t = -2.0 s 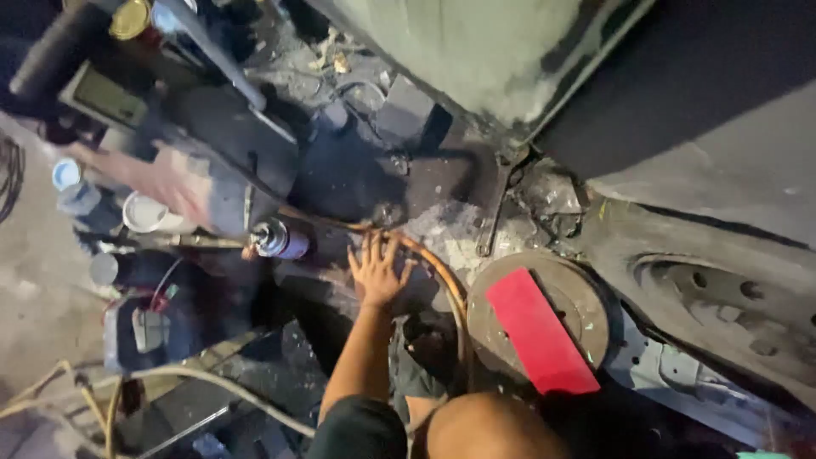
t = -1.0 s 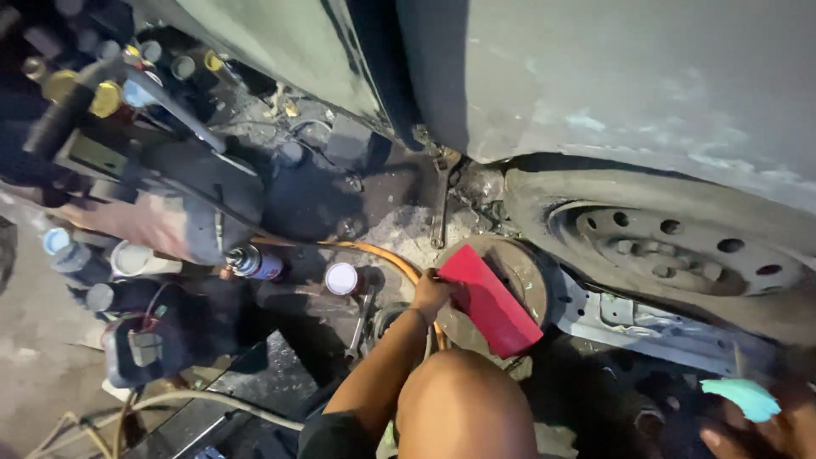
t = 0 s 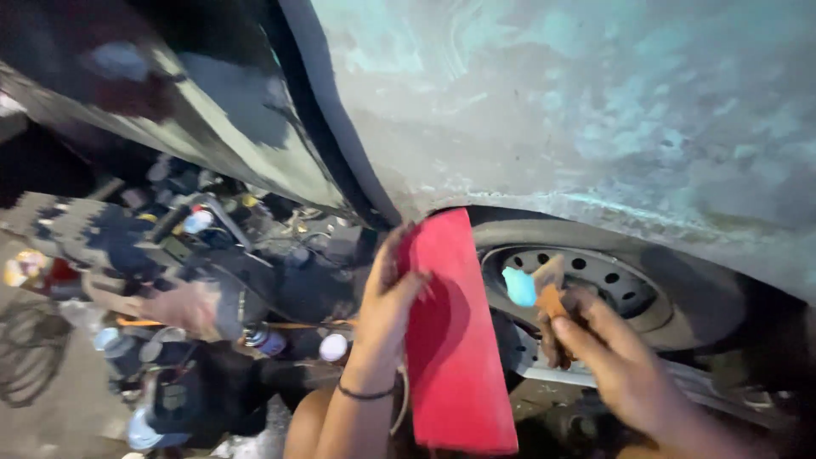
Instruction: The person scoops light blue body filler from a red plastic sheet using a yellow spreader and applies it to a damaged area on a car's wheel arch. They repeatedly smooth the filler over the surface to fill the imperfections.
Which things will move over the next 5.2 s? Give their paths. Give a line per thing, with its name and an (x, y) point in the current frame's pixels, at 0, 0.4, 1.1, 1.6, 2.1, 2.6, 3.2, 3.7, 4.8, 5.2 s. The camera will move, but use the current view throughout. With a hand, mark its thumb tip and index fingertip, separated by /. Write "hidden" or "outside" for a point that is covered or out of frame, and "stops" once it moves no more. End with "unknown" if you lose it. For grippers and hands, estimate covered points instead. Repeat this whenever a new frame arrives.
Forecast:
red plastic sheet: (455, 334) (456, 293) (456, 283) (455, 285) (455, 293) (451, 301) (451, 288) (475, 299) (486, 310) (478, 291)
yellow spreader: (548, 293) (521, 284) (501, 299) (516, 298) (520, 291) (524, 281) (558, 261) (563, 264) (576, 250) (563, 271)
left hand: (424, 271)/(406, 229) (433, 256)/(433, 240) (439, 253)/(440, 231) (441, 255)/(451, 232) (443, 258)/(455, 238) (448, 266)/(461, 244) (445, 265)/(443, 239) (465, 283)/(471, 251) (484, 293)/(484, 262) (462, 270)/(454, 250)
right hand: (561, 322)/(541, 326) (541, 299)/(523, 282) (524, 294)/(514, 281) (538, 292)/(534, 282) (541, 283)/(538, 273) (550, 275)/(542, 265) (574, 273)/(567, 271) (572, 280)/(569, 261) (592, 267)/(591, 258) (581, 278)/(565, 270)

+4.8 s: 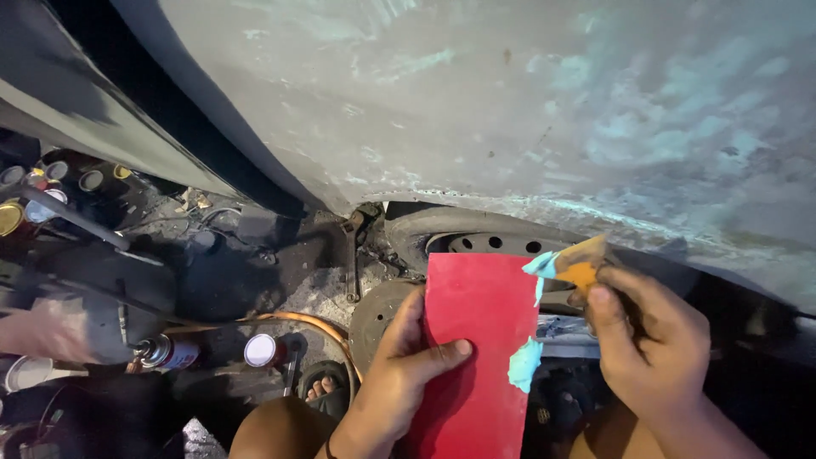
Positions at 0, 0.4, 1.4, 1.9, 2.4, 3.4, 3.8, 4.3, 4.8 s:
red plastic sheet: (474, 367) (462, 341) (448, 345) (434, 340) (397, 333) (380, 310) (422, 342) (475, 314) (482, 310)
yellow spreader: (576, 268) (572, 309) (517, 366) (509, 356) (506, 342) (509, 307) (508, 302) (524, 304) (542, 305)
left hand: (470, 345)/(462, 289) (438, 311)/(420, 273) (419, 316)/(417, 279) (392, 329)/(354, 279) (382, 346)/(325, 305) (405, 323)/(368, 293) (448, 337)/(451, 318) (470, 334)/(478, 310) (457, 320)/(473, 300)
right hand: (599, 292)/(596, 278) (599, 321)/(574, 308) (543, 356)/(533, 348) (539, 362)/(523, 340) (525, 351)/(516, 352) (527, 327)/(512, 338) (525, 330)/(502, 324) (535, 327)/(531, 358) (562, 333)/(543, 341)

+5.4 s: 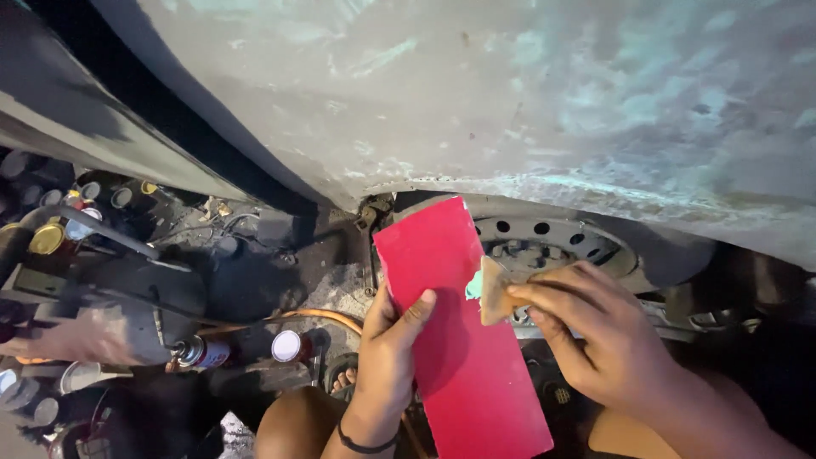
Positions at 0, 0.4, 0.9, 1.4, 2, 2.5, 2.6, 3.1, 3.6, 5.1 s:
red plastic sheet: (459, 331) (442, 339) (433, 350) (455, 354) (457, 356) (433, 348) (435, 340) (452, 328) (441, 327) (446, 293)
yellow spreader: (497, 292) (498, 291) (555, 264) (511, 283) (524, 297) (549, 264) (545, 270) (505, 266) (530, 256) (505, 259)
left hand: (430, 295)/(425, 260) (414, 302)/(413, 265) (418, 310)/(422, 279) (444, 322)/(459, 295) (438, 330)/(456, 297) (419, 314)/(420, 278) (430, 315)/(432, 278) (448, 311)/(444, 282) (433, 302)/(433, 281) (441, 317)/(438, 292)
right hand: (535, 311)/(514, 287) (535, 308)/(515, 295) (584, 287)/(567, 271) (542, 307)/(526, 282) (558, 317)/(541, 297) (567, 285)/(556, 266) (569, 269)/(556, 263) (542, 297)/(513, 253) (557, 278)/(553, 255) (542, 293)/(529, 259)

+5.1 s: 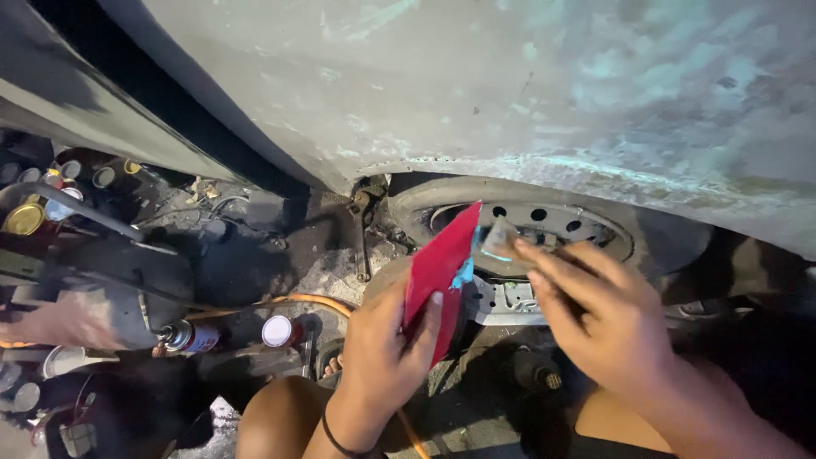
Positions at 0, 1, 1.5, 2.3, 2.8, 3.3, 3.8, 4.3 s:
red plastic sheet: (441, 278) (395, 280) (428, 332) (416, 352) (371, 320) (369, 305) (343, 305) (330, 329)
yellow spreader: (502, 244) (458, 295) (485, 272) (487, 302) (510, 256) (492, 241) outside outside
left hand: (436, 302)/(433, 276) (388, 283)/(386, 277) (398, 279)/(401, 255) (411, 298)/(428, 294) (332, 273)/(331, 253) (334, 269)/(328, 248) (301, 270)/(300, 247) (280, 289)/(291, 262)
right hand: (540, 279)/(528, 244) (495, 335)/(471, 299) (520, 299)/(503, 268) (532, 323)/(508, 299) (546, 278)/(527, 258) (522, 277)/(503, 244) outside (448, 76)/outside

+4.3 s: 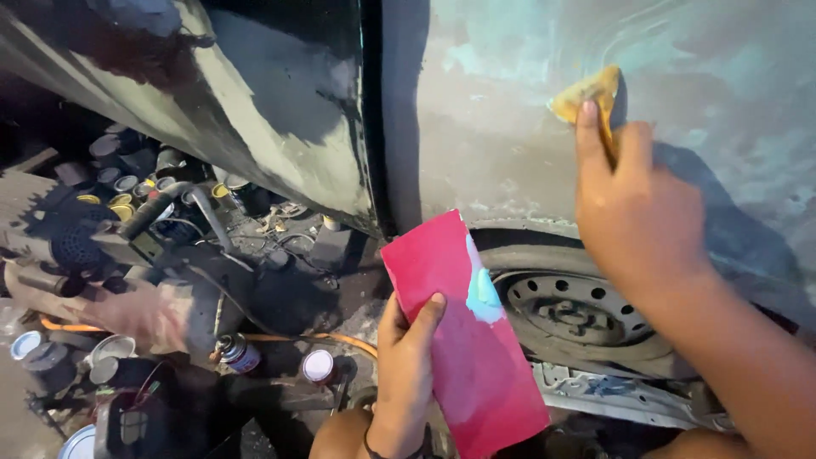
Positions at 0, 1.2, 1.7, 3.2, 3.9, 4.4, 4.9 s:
red plastic sheet: (465, 337) (542, 320) (529, 328) (518, 329) (499, 321) (497, 319) (496, 314)
yellow spreader: (590, 101) (569, 299) (557, 319) (653, 270) outside (768, 100) (703, 102)
left hand: (437, 295)/(435, 280) (540, 305)/(534, 309) (521, 300)/(516, 291) (505, 295)/(503, 284) (484, 293)/(479, 279) (489, 299)/(483, 283) (482, 295)/(477, 281)
right hand: (610, 169)/(586, 111) (630, 334)/(590, 299) (614, 349)/(577, 320) (683, 303)/(654, 275) (814, 161)/outside (756, 166)/(780, 113) (671, 184)/(704, 114)

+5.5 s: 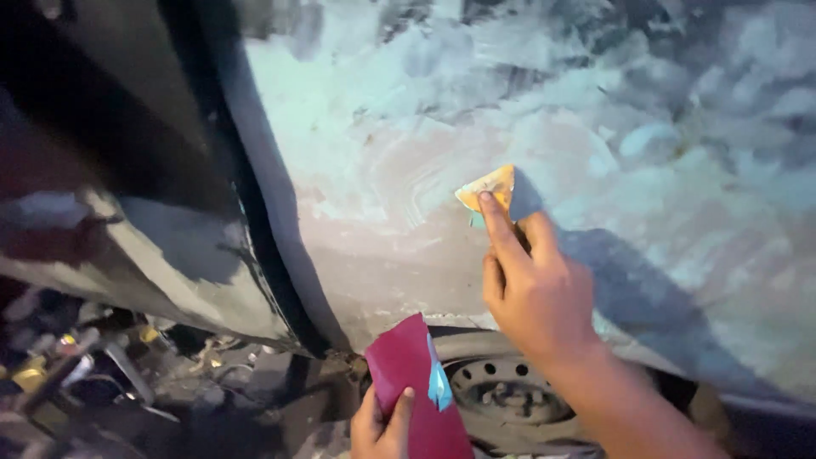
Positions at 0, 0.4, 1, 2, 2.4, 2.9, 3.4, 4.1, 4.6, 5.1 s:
yellow spreader: (490, 191) (481, 257) (508, 253) (538, 191) (526, 190) (535, 247) (479, 213) (542, 189) (547, 157) (572, 232)
right hand: (511, 254)/(487, 202) (490, 305)/(479, 260) (514, 297)/(506, 253) (547, 241)/(530, 197) (544, 239)/(523, 199) (540, 285)/(530, 249) (488, 264)/(474, 218) (551, 235)/(538, 193) (564, 209)/(546, 166) (577, 273)/(567, 237)

